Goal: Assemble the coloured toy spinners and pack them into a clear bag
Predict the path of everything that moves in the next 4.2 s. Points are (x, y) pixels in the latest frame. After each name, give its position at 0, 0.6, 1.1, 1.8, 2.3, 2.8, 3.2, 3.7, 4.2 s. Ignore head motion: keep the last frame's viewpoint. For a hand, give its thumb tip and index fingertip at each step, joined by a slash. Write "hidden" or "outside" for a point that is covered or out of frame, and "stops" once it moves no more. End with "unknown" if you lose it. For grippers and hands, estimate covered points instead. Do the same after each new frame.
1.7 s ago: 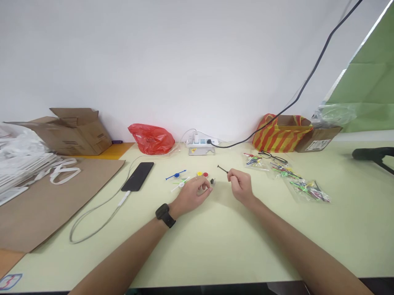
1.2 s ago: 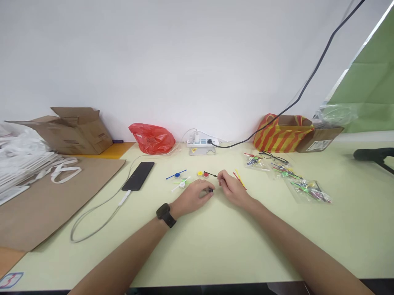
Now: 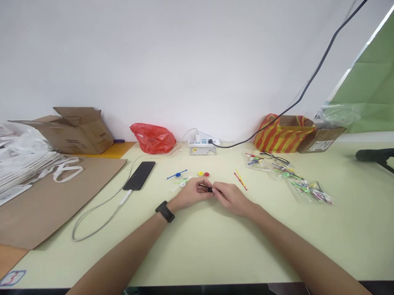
black spinner hub: (209, 189) hidden hidden hidden (210, 187) (211, 186) (209, 184) (208, 181) (208, 179)
left hand: (215, 195)/(213, 191) (215, 192)/(214, 191) (215, 191)/(213, 193) (215, 190)/(213, 190) (214, 190)/(213, 185) (212, 185)/(214, 183) (210, 184)/(211, 179) (208, 180)/(209, 177) (208, 179)/(209, 177)
right hand: (215, 191)/(218, 198) (216, 189)/(217, 194) (216, 190)/(217, 192) (214, 189)/(214, 192) (216, 191)/(216, 192) (216, 184)/(216, 188) (218, 182)/(212, 175) (225, 175)/(232, 195) (228, 177)/(230, 178)

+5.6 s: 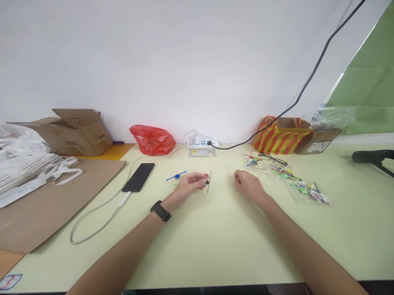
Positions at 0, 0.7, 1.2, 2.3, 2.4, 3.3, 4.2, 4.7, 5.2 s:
black spinner hub: (207, 183) (200, 185) (199, 191) hidden hidden hidden hidden hidden hidden
black spinner stick: (209, 183) (200, 184) (205, 190) hidden hidden hidden hidden hidden hidden
red spinner hub: (206, 175) (206, 175) (206, 175) (207, 176) (207, 177) (208, 186) stops
red spinner stick: hidden (234, 177) (227, 175) (217, 174) (216, 174) (214, 175) (214, 187) stops
left hand: (207, 181)/(208, 179) (204, 178)/(207, 181) (210, 193)/(209, 196) (210, 193)/(215, 180) (211, 193)/(215, 183) (215, 189)/(214, 186) (214, 188)/(218, 185) (214, 189)/(216, 185) (213, 188)/(216, 188)
right hand: (241, 181)/(237, 182) (236, 180)/(237, 184) (233, 181)/(233, 184) (221, 184)/(215, 183) (222, 183)/(215, 182) (220, 177)/(216, 178) (214, 188)/(216, 186) (213, 190)/(216, 194) (214, 187)/(215, 191)

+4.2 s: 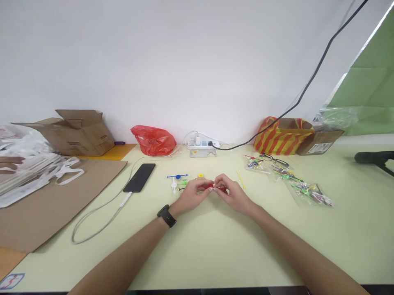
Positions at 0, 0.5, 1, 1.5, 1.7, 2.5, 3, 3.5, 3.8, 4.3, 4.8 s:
red spinner hub: (209, 188) (211, 187) (211, 187) (212, 187) (213, 187) (212, 189) (210, 185) (206, 181) (200, 175) (197, 173) (196, 173)
red spinner stick: (215, 188) (215, 189) (213, 187) (213, 187) (215, 187) (212, 197) (211, 186) (207, 182) (202, 175) (198, 171) (198, 173)
left hand: (215, 189)/(219, 185) (215, 190)/(217, 186) (214, 188)/(217, 188) (213, 188)/(216, 187) (213, 187)/(216, 184) (213, 189)/(215, 190) (211, 183)/(211, 181) (207, 179)/(207, 177) (200, 173)/(200, 171) (197, 171)/(197, 170) (196, 170)/(197, 170)
right hand: (215, 189)/(216, 187) (213, 191)/(216, 195) (215, 188)/(216, 192) (214, 187)/(216, 192) (216, 186)/(217, 190) (214, 187)/(213, 189) (221, 183)/(219, 167) (223, 177)/(232, 192) (240, 178)/(241, 174) (242, 181)/(239, 179) (241, 181)/(234, 181)

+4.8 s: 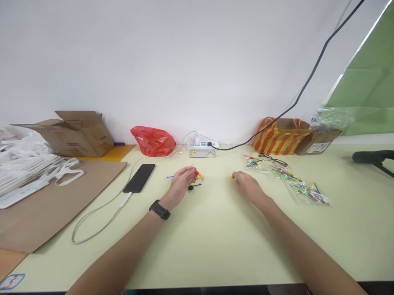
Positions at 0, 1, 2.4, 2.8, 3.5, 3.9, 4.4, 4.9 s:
black spinner stick: (196, 185) (196, 185) (196, 185) (196, 185) (196, 185) (196, 185) (184, 175) (183, 175)
red spinner hub: (196, 174) (191, 175) hidden hidden hidden hidden hidden (175, 183)
red spinner stick: (197, 174) (193, 170) (202, 204) (205, 201) (187, 196) (182, 198) (167, 186) (172, 183)
yellow spinner hub: (201, 176) (201, 176) (201, 176) (201, 176) (201, 176) (201, 176) (201, 176) (206, 190)
yellow spinner stick: (234, 177) (216, 180) (215, 177) (214, 177) (209, 180) (208, 181) (213, 187) (208, 186)
green toy spinner: (183, 184) (183, 184) (183, 184) (183, 184) (183, 184) (183, 184) (180, 176) (181, 179)
left hand: (196, 170)/(196, 171) (191, 165)/(195, 174) (210, 193)/(210, 197) (211, 190)/(205, 198) (222, 208)/(207, 215) (215, 205)/(204, 209) (196, 182)/(198, 185) (212, 193)/(208, 190)
right hand: (240, 181)/(233, 181) (226, 184)/(221, 184) (221, 182)/(215, 181) (224, 182)/(215, 180) (219, 192)/(208, 183) (217, 191)/(206, 183) (222, 190)/(218, 193) (220, 188)/(216, 187)

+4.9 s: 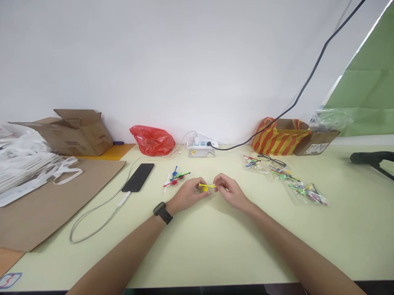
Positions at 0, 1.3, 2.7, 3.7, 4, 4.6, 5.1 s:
red spinner stick: (171, 183) (171, 183) (171, 183) (171, 183) (171, 183) (189, 192) (206, 200)
yellow spinner hub: (205, 189) (210, 191) (207, 183) (207, 187) (207, 187) (206, 190) (207, 198)
yellow spinner stick: (207, 185) (215, 192) (209, 183) (209, 188) (209, 187) (202, 190) (210, 199)
blue toy spinner: (174, 174) (174, 174) (174, 174) (174, 174) (174, 174) (184, 170) (213, 184)
green toy spinner: (180, 179) (180, 179) (180, 179) (180, 179) (180, 179) (198, 187) (214, 195)
left hand: (211, 192)/(207, 190) (215, 194)/(215, 194) (208, 182)/(207, 179) (210, 188)/(208, 187) (207, 186)/(211, 186) (193, 176)/(192, 175) (215, 200)/(221, 190)
right hand: (219, 188)/(215, 187) (217, 195)/(217, 195) (223, 175)/(230, 193) (217, 181)/(223, 197) (216, 192)/(210, 188) (214, 189)/(211, 191) (225, 174)/(222, 175)

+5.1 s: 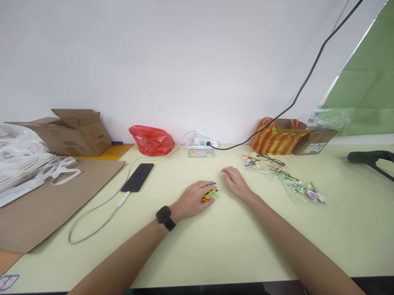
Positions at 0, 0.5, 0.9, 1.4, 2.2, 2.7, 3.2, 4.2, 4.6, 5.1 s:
red spinner stick: (206, 199) (215, 213) (215, 212) (213, 212) (207, 209) stops
yellow spinner hub: (206, 197) (214, 213) stops
yellow spinner stick: (210, 198) (219, 209) (219, 208) (215, 212) (210, 213) stops
blue toy spinner: (212, 184) (226, 198) (226, 198) (218, 197) stops
green toy spinner: (214, 194) (225, 213) (224, 212) (224, 209) stops
clear plastic bag: hidden (239, 161) (238, 160) (238, 161) (218, 166) (213, 167) (215, 172) (214, 172) hidden hidden
left hand: (214, 200)/(220, 189) (225, 219)/(233, 208) (225, 218)/(232, 207) (227, 227)/(232, 192) (204, 184)/(206, 171) (207, 177)/(204, 168) (200, 173)/(201, 170) (204, 172)/(205, 172) (206, 158)/(210, 157) (204, 138)/(210, 136)
right hand: (224, 174)/(221, 174) (229, 163)/(231, 160) (231, 160)/(237, 156) (232, 162)/(235, 151) (224, 170)/(224, 173) (230, 166)/(227, 170) (229, 168)/(229, 170) (226, 166)/(229, 155) (218, 158)/(205, 164) (211, 158)/(207, 162)

